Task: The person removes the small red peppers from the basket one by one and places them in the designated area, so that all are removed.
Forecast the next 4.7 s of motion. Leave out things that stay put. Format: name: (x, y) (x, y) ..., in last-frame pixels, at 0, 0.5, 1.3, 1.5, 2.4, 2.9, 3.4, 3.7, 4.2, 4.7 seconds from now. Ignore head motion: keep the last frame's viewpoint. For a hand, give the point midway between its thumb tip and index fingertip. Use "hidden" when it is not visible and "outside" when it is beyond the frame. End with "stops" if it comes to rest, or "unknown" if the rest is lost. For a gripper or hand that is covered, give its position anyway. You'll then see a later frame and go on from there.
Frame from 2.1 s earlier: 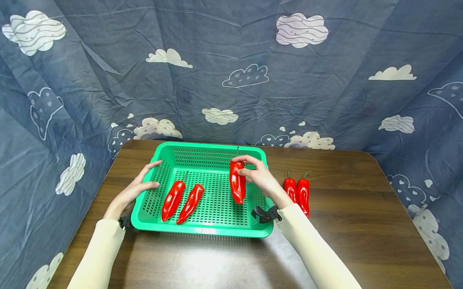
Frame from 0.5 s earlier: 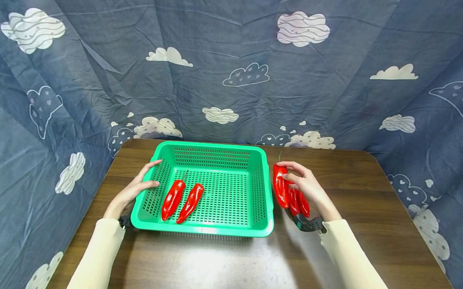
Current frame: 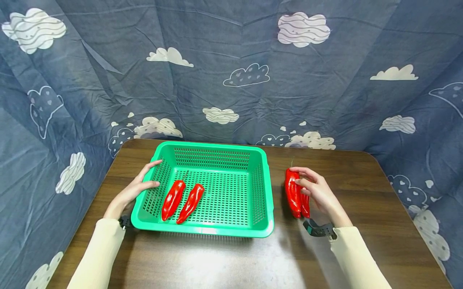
red pepper: (293, 191) (306, 193) (318, 196) (319, 198) stops
right hand: (299, 174) (311, 176) (323, 180) (324, 181) (322, 185) (326, 184) (327, 186) (330, 184) (319, 174) (305, 168)

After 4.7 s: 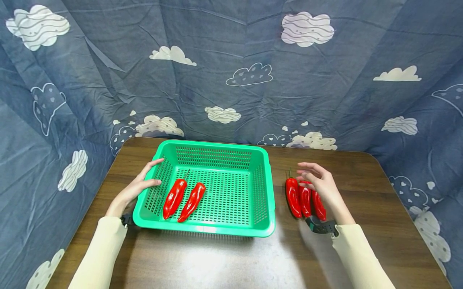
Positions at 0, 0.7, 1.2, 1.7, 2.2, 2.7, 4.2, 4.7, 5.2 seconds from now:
red pepper: (193, 202) (193, 202) (193, 202) (193, 202) (193, 202) (193, 202) (197, 197) (206, 190) (216, 185)
right hand: (307, 168) (275, 163) (251, 167) (235, 171) (223, 174) (214, 181) (206, 181) (212, 172) (221, 167)

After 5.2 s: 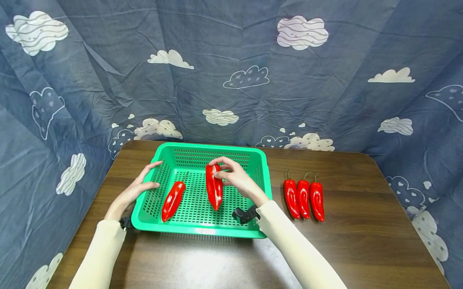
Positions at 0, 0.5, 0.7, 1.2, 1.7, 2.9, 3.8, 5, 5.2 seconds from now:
red pepper: (214, 187) (230, 183) (235, 181) (251, 180) (266, 180) (305, 193) (326, 198) (331, 202) (329, 201)
right hand: (219, 169) (233, 165) (238, 164) (254, 162) (270, 162) (309, 175) (332, 181) (335, 186) (336, 186)

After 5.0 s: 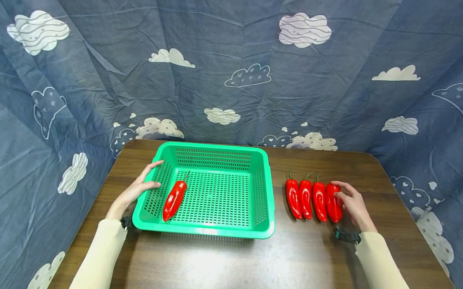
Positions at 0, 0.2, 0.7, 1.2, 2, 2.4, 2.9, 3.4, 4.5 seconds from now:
right hand: (338, 186) (339, 186) (344, 184) (339, 175) (309, 167) (294, 164) (269, 164) (246, 167) (213, 177)

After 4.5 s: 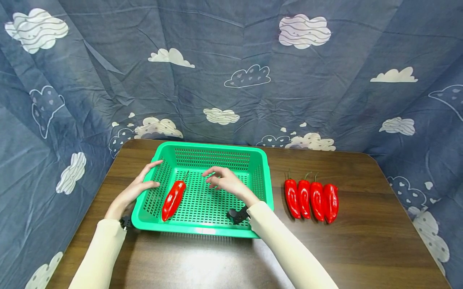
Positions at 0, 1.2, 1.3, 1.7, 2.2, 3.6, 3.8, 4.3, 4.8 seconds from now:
red pepper: (174, 200) (174, 200) (174, 200) (172, 201) (176, 203) (197, 185) (201, 184) (211, 181) (223, 179)
right hand: (212, 177) (189, 188) (187, 189) (184, 190) (184, 191) (202, 172) (205, 171) (216, 168) (228, 165)

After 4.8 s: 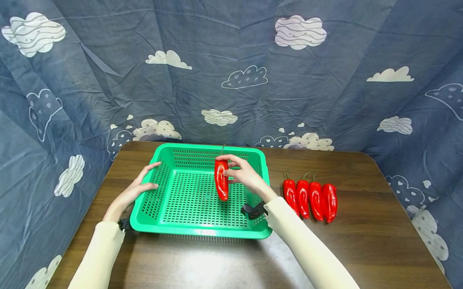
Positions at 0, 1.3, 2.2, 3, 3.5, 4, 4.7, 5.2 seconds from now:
red pepper: (221, 180) (250, 178) (273, 180) (293, 185) (306, 191) (321, 191) (337, 195) (342, 199)
right hand: (226, 165) (255, 162) (279, 165) (300, 171) (313, 176) (327, 176) (342, 181) (348, 184)

